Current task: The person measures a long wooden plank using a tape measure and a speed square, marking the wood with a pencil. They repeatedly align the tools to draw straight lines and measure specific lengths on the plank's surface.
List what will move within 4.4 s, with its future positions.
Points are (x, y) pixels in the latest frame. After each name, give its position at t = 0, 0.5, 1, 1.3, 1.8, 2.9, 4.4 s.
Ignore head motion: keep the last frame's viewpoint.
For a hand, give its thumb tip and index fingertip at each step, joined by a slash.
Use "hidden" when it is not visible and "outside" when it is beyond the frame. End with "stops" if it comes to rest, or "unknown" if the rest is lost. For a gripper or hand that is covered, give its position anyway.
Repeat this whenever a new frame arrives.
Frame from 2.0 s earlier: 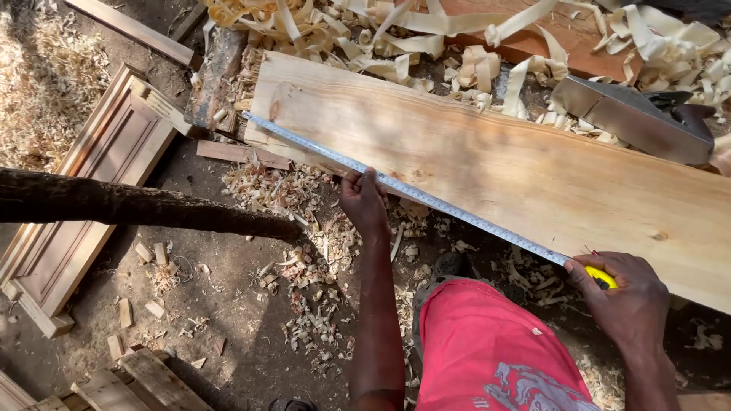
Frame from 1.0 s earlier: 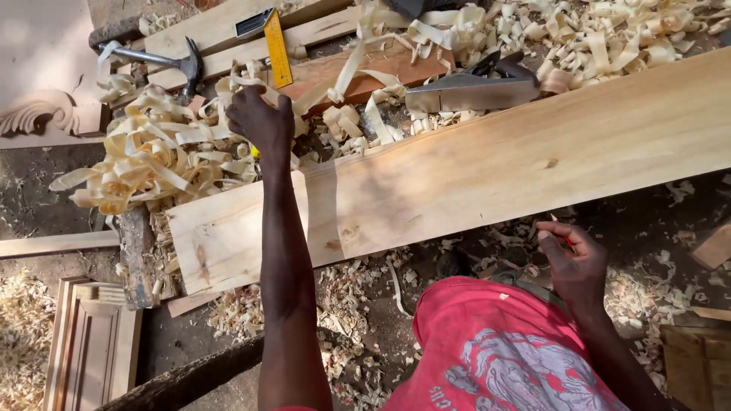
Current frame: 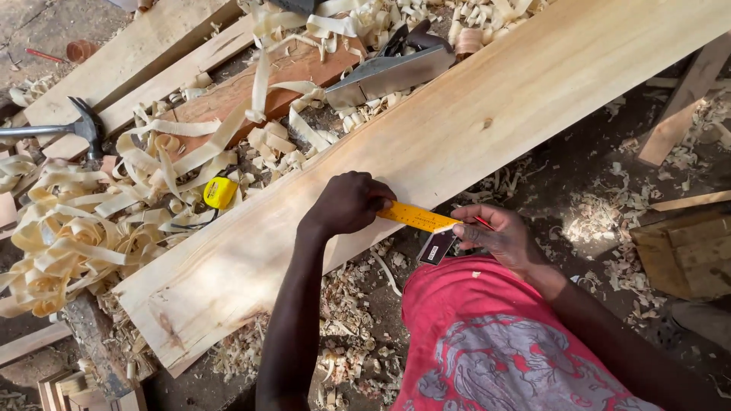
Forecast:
yellow try square with black handle: (425, 223) (418, 182) (415, 179) (416, 181) (415, 182) (413, 183) (379, 165)
red pencil: (482, 221) (464, 215) (487, 188) (456, 173) (433, 145) (419, 137) (412, 137)
left hand: (389, 201)/(393, 204) (434, 243)/(424, 179) (430, 240)/(425, 179) (430, 240)/(425, 180) (426, 243)/(422, 181) (427, 244)/(424, 180) (349, 143)/(347, 125)
right hand: (455, 229)/(454, 214) (445, 213)/(446, 210) (486, 194)/(488, 176) (456, 176)/(453, 162) (425, 143)/(417, 133) (415, 137)/(407, 129) (413, 138)/(396, 128)

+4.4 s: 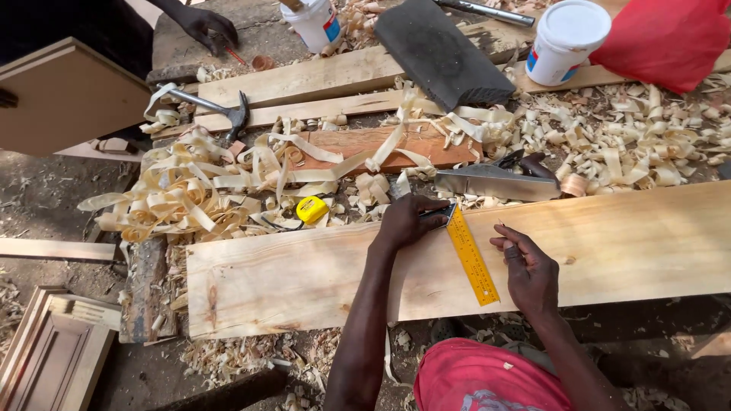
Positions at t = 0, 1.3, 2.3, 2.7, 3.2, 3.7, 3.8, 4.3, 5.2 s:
yellow tape measure: (311, 209) (311, 209) (311, 209) (311, 209) (311, 209) (311, 209) (311, 209) (306, 206) (504, 230)
yellow try square with black handle: (467, 249) (474, 247) (479, 248) (470, 243) (468, 251) (465, 244) (465, 245) (468, 232) (457, 191)
red pencil: (509, 240) outside (519, 196) (598, 153) hidden hidden hidden hidden (549, 223)
metal hand plane: (499, 182) (499, 182) (491, 192) (563, 146) (588, 142) stops
left hand: (445, 218)/(449, 203) (361, 179)/(351, 166) (468, 220)/(458, 199) (458, 211)/(449, 193) (468, 217)/(457, 199) (439, 205)/(430, 188) (377, 201)/(376, 191) (319, 205)/(299, 196) (509, 239)/(494, 199)
right hand: (510, 241)/(497, 225) outside (499, 208)/(513, 193) (564, 163)/(584, 148) (545, 166)/(556, 162) (509, 207)/(515, 205) (507, 210)/(513, 208) (456, 202)/(466, 214) (524, 222)/(522, 227)

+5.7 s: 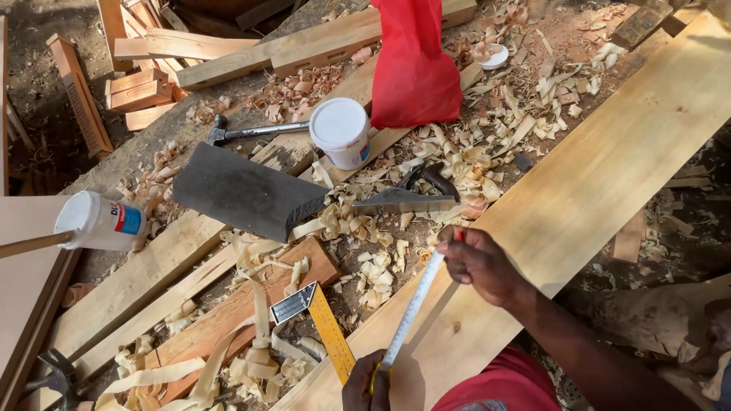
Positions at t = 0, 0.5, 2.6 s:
yellow tape measure: (376, 378) (346, 396) (378, 364)
left hand: (380, 365)/(391, 358) (360, 390)/(355, 380) (383, 351)/(380, 353)
right hand: (444, 249)/(454, 252) (507, 189)/(493, 192) unknown

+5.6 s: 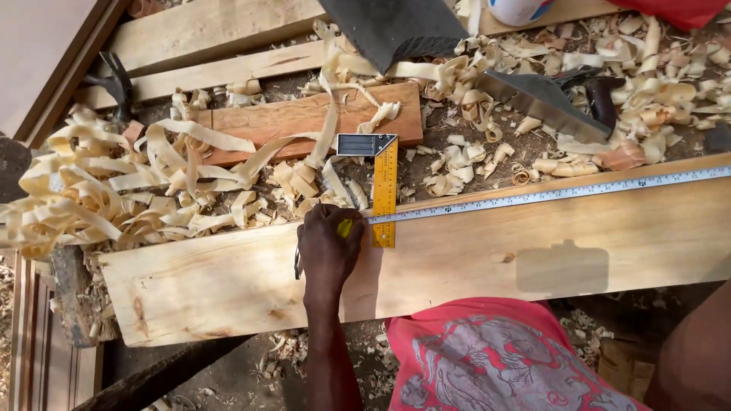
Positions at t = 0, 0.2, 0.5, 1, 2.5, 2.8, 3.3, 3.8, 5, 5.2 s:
yellow tape measure: (345, 227) (343, 235) (345, 242) (347, 245) (351, 230) (350, 231) (350, 236) (351, 238) (352, 227) (353, 227)
yellow try square with black handle: (384, 183) (384, 183) (384, 183) (355, 95) (372, 86) stops
red pencil: hidden hidden (484, 179) (394, 105) (467, 220) (476, 219) (556, 198) (641, 201) (470, 213) (472, 224)
left hand: (357, 225)/(357, 221) (357, 226)/(355, 223) (359, 240)/(357, 237) (360, 239)/(356, 239) (357, 227)/(357, 223) (358, 229)/(357, 224) (357, 229)/(356, 225) (362, 229)/(361, 225) (361, 220)/(360, 217) (361, 220)/(360, 215)

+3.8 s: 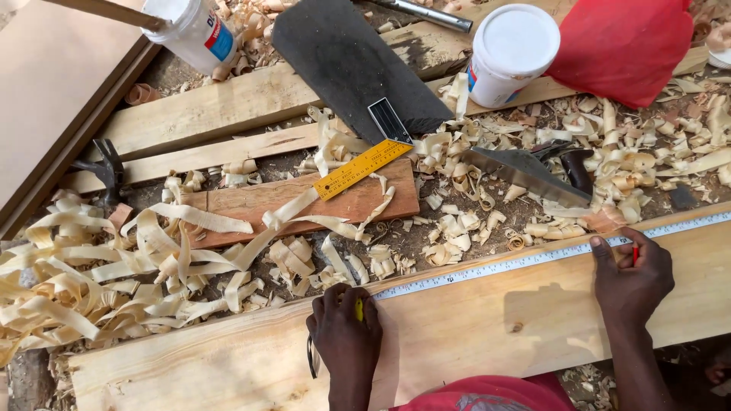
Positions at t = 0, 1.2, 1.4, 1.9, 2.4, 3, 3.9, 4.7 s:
yellow tape measure: (359, 308) (359, 298) (360, 298) (361, 298) (362, 300) (362, 297) (360, 299) (470, 282)
red pencil: (634, 253) (477, 275) (480, 286) (476, 287) (479, 288) (477, 283) (476, 287) hidden
left hand: (369, 298)/(368, 293) (368, 289)/(367, 285) (369, 289)/(366, 284) (368, 289)/(367, 286) (368, 289)/(366, 285) (368, 289)/(366, 285) (367, 295)/(367, 291) (477, 278)/(467, 281)
right hand: (597, 234)/(628, 225) (460, 275)/(465, 270) (459, 279)/(468, 277) (458, 279)/(468, 282) (460, 281)/(473, 287) (459, 279)/(470, 285) (461, 288)/(471, 295) outside

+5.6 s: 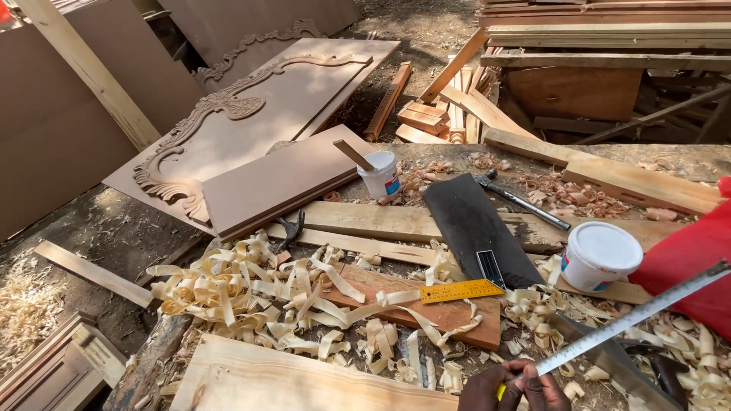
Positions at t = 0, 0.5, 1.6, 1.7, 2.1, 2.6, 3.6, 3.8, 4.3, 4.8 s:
yellow tape measure: (501, 392) (425, 343) (398, 342) stops
yellow try square with black handle: (467, 289) (467, 289) (486, 288) (461, 302) outside outside outside outside outside outside
left hand: (524, 375)/(519, 391) (435, 332)/(431, 336) (453, 290)/(458, 287) (456, 307)/(456, 306) outside outside/(478, 399) outside/(500, 384) outside/(500, 383) outside/(500, 383) (520, 401)/(517, 362)
right hand: (527, 366)/(509, 370) (521, 383)/(509, 380) (523, 396)/(513, 386) (539, 396)/(526, 384) outside outside outside outside outside outside

